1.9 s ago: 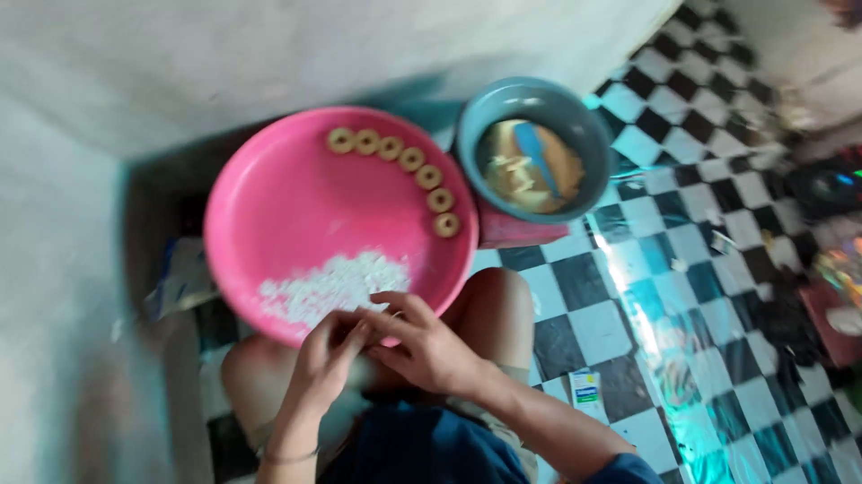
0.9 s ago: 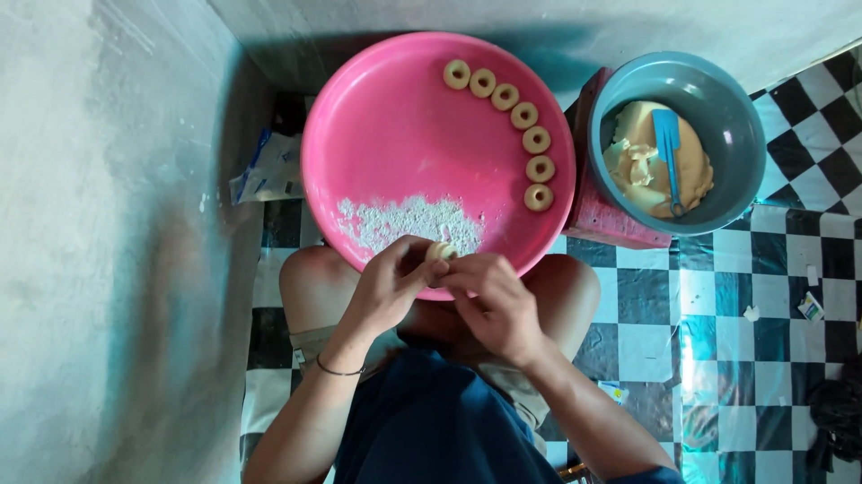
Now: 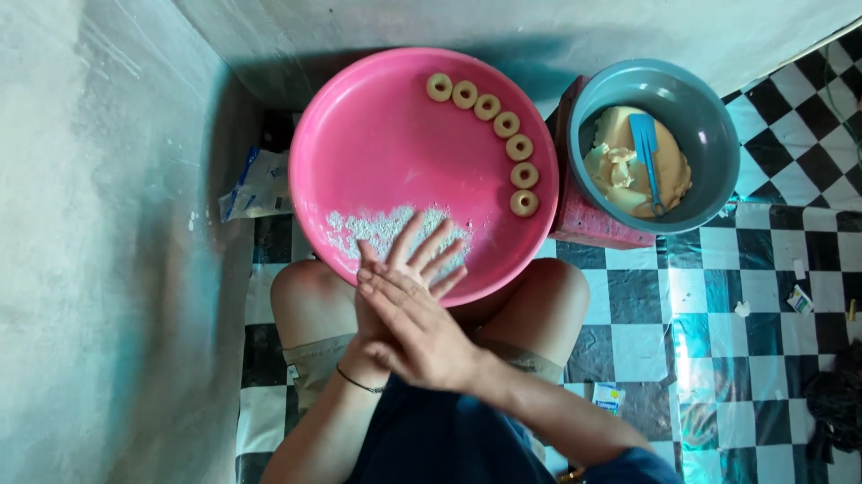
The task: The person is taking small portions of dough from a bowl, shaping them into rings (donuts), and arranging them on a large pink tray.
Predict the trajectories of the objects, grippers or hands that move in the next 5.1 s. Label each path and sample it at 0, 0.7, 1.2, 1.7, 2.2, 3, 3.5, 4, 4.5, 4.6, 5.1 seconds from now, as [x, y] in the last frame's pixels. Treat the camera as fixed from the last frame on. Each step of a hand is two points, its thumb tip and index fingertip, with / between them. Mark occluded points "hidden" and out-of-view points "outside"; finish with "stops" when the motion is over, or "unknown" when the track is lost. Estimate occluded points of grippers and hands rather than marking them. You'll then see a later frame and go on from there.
left hand: [356, 239]/[421, 209] [357, 235]/[419, 203] [411, 232]/[457, 214] [430, 165]/[416, 137] [422, 176]/[405, 146] [428, 180]/[407, 148] stops
right hand: [360, 351]/[359, 286] [401, 326]/[400, 283] [413, 284]/[406, 248] [451, 191]/[448, 172] [464, 171]/[464, 151] [449, 190]/[446, 165] [468, 159]/[477, 126] [454, 207]/[438, 190] [455, 183]/[454, 159] [451, 209]/[441, 181] [457, 184]/[456, 165]

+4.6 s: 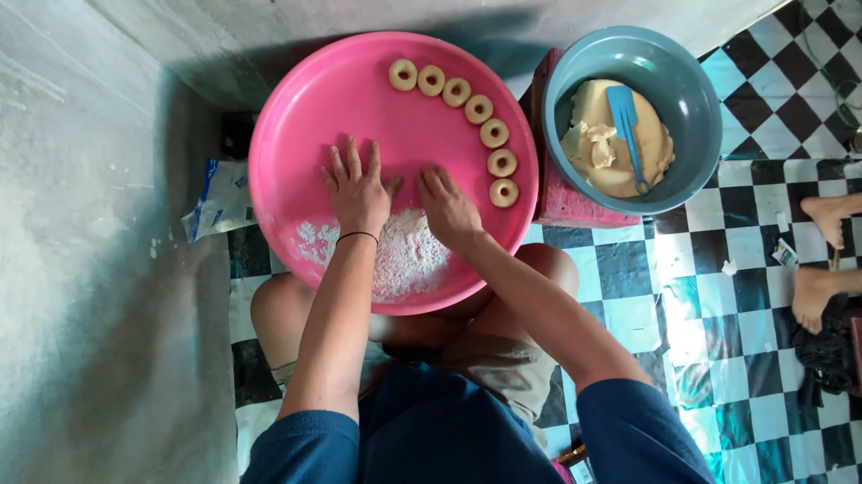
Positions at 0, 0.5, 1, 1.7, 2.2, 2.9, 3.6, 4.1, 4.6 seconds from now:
right hand: [430, 201]/[416, 174] [433, 176]/[429, 155] [433, 179]/[428, 152] [429, 186]/[420, 161] [448, 148]/[455, 118] [440, 148]/[441, 119] [437, 162]/[436, 134] [449, 153]/[452, 145] [440, 178]/[427, 157]

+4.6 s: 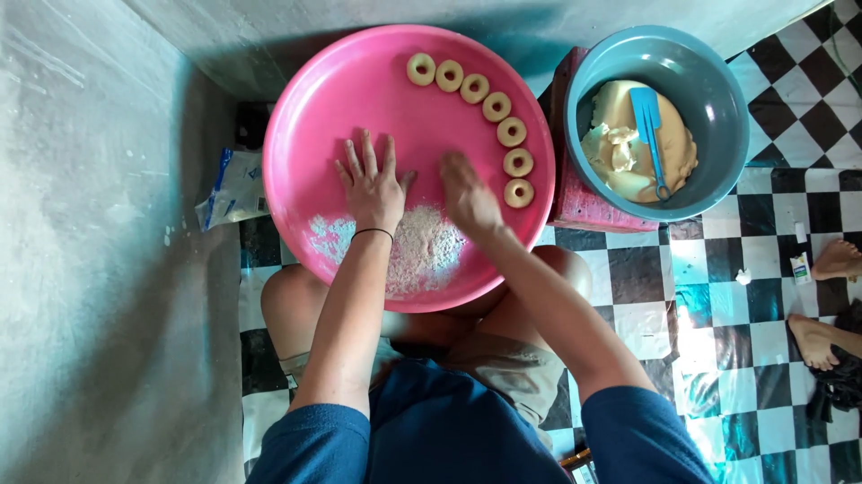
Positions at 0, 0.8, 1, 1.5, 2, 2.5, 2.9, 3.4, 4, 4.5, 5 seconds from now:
small piece of pale dough: hidden hidden [468, 150] hidden hidden hidden hidden [479, 227] hidden hidden [466, 291]
left hand: [415, 172]/[391, 140] [416, 171]/[390, 139] [415, 169]/[391, 138] [415, 169]/[391, 139] [416, 172]/[391, 140] [414, 170]/[390, 139] [414, 171]/[389, 140] [398, 169]/[394, 154] [429, 262]/[448, 246] [443, 280]/[463, 257] [467, 297]/[473, 253]
right hand: [457, 175]/[445, 153] [447, 194]/[429, 167] [458, 160]/[454, 130] [449, 192]/[433, 175] [450, 169]/[448, 154] [457, 150]/[457, 132] [442, 195]/[433, 177] [473, 230]/[486, 194] [428, 281]/[422, 237] [480, 265]/[476, 223] [456, 307]/[466, 269]

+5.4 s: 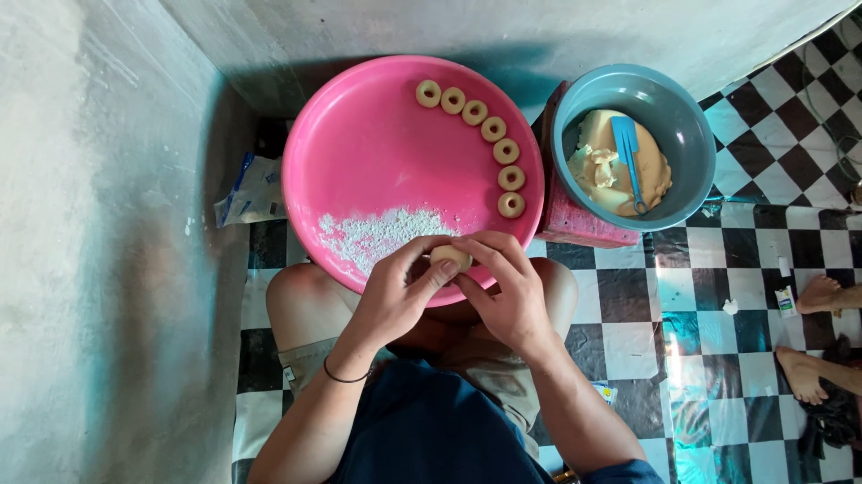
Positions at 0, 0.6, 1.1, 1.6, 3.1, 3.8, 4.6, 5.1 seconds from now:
small piece of pale dough: [450, 258] [445, 265] [445, 241] [448, 260] [443, 265] [440, 270] [443, 254] [439, 263]
left hand: [455, 264]/[457, 242] [436, 264]/[433, 249] [423, 259]/[421, 238] [437, 267]/[429, 232] [435, 269]/[438, 243] [436, 269]/[438, 254] [405, 263]/[409, 245] [437, 268]/[440, 248]
right hand: [452, 272]/[455, 239] [462, 273]/[462, 251] [464, 259]/[477, 238] [463, 274]/[466, 247] [439, 282]/[445, 251] [450, 282]/[446, 258] [484, 267]/[483, 251] [433, 284]/[441, 251]

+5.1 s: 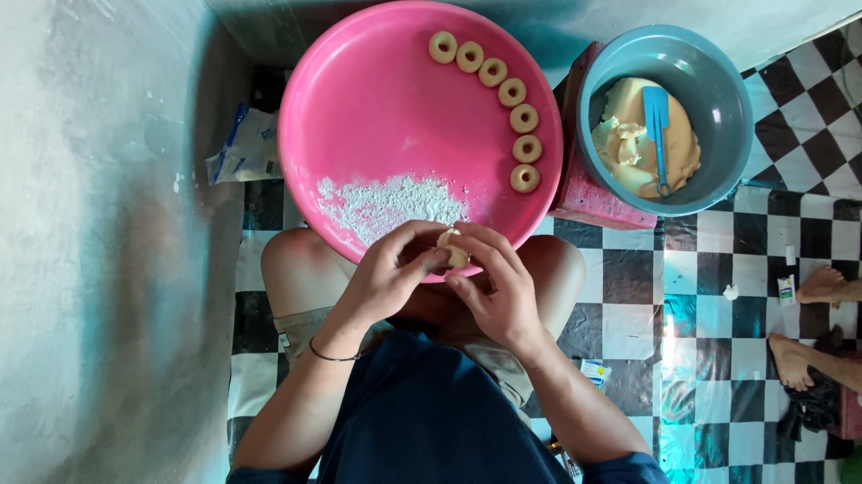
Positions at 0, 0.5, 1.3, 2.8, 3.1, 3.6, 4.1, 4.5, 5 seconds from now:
small piece of pale dough: [453, 249] [438, 260] [452, 264] hidden hidden hidden hidden [467, 142] hidden
left hand: [449, 254]/[454, 233] [449, 263]/[446, 248] [430, 255]/[435, 245] [369, 240]/[431, 204] [407, 248]/[458, 219] [378, 234]/[445, 197] [383, 247]/[395, 230] [380, 277]/[387, 266] [387, 287]/[382, 263]
right hand: [444, 272]/[455, 237] [439, 276]/[442, 240] [470, 280]/[468, 264] [363, 339]/[369, 283] [408, 312]/[396, 263] [415, 293]/[405, 246] [461, 165]/[458, 154] [465, 150]/[458, 137] [457, 159]/[449, 145]

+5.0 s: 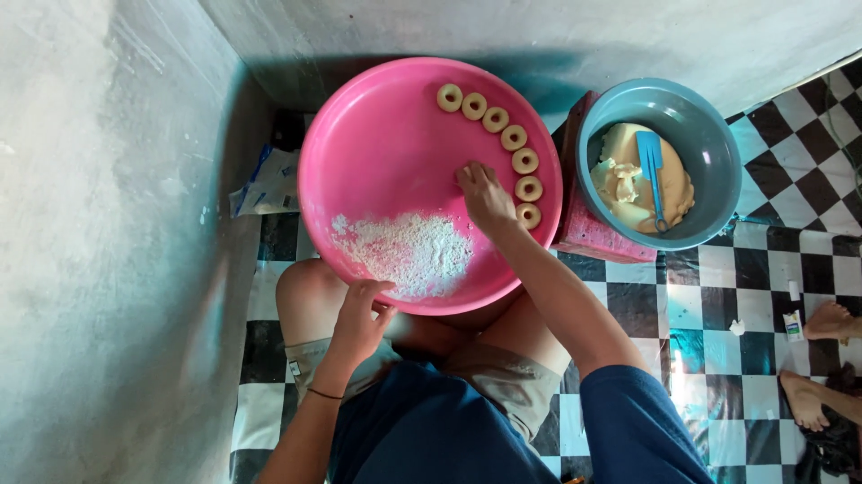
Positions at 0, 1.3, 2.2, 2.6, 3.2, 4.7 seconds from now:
left hand: [396, 305]/[391, 281] [404, 307]/[395, 298] [404, 308]/[396, 300] [405, 308]/[396, 302] [405, 307]/[397, 298] [337, 243]/[323, 241]
right hand: [464, 183]/[457, 170] [462, 169]/[463, 141] [462, 171]/[453, 151] [456, 190]/[443, 170] [452, 170]/[456, 151] [448, 154]/[449, 144]

